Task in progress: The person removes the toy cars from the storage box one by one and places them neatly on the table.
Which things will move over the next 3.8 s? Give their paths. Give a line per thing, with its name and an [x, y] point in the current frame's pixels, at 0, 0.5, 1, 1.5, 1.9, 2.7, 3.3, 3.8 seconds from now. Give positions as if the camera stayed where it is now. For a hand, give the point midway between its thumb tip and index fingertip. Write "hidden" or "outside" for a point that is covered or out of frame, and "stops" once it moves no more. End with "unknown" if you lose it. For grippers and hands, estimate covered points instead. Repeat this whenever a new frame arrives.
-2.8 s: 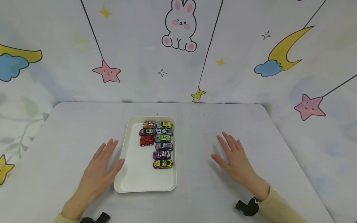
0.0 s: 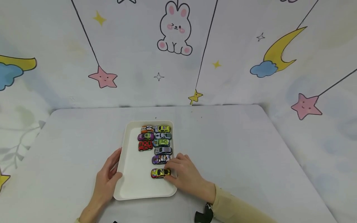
yellow toy car with black windows: [161, 173] [161, 171] [162, 166] [164, 159] [171, 147] [186, 134] [192, 133] [193, 132]
right hand: [165, 176] [165, 174] [166, 168] [169, 161] [176, 149] [191, 135] [197, 133] [198, 131]

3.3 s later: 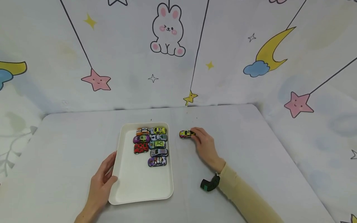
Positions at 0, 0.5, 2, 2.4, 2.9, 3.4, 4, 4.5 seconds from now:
right hand: [192, 134] [194, 132] [194, 127] [194, 127] [194, 127] [198, 126] [175, 143] [164, 157]

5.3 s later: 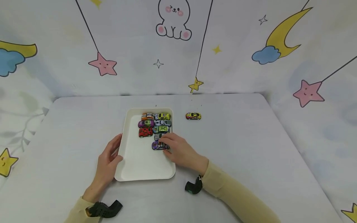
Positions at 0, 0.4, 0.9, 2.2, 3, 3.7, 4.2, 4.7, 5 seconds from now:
purple and white toy car: [161, 146] [160, 147] [160, 148] [158, 150] [158, 150] [159, 145] [167, 137] [182, 128] [187, 127]
right hand: [162, 147] [161, 149] [161, 150] [159, 150] [159, 150] [160, 146] [169, 139] [184, 129] [189, 127]

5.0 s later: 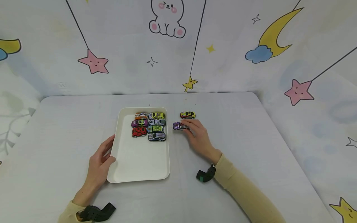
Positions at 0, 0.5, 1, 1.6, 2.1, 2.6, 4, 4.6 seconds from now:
purple and white toy car: [181, 126] [188, 123] stops
right hand: [183, 126] [190, 123] [191, 123] [192, 121] [194, 121] [194, 121] [195, 121] [191, 123]

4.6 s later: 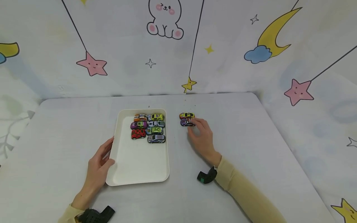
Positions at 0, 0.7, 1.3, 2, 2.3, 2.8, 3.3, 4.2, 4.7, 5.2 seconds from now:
right hand: [191, 124] [171, 135] [158, 138] [154, 140] [153, 141] [152, 143] stops

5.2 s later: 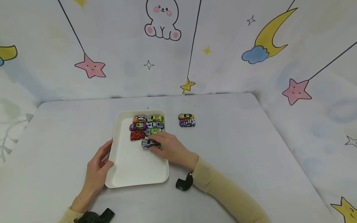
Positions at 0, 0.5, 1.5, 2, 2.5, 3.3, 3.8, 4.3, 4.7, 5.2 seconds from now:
silver toy car: [151, 143] [158, 141] [184, 134] [187, 132] [187, 132] [188, 130] stops
right hand: [150, 145] [157, 142] [183, 133] [187, 132] [188, 132] [192, 130] stops

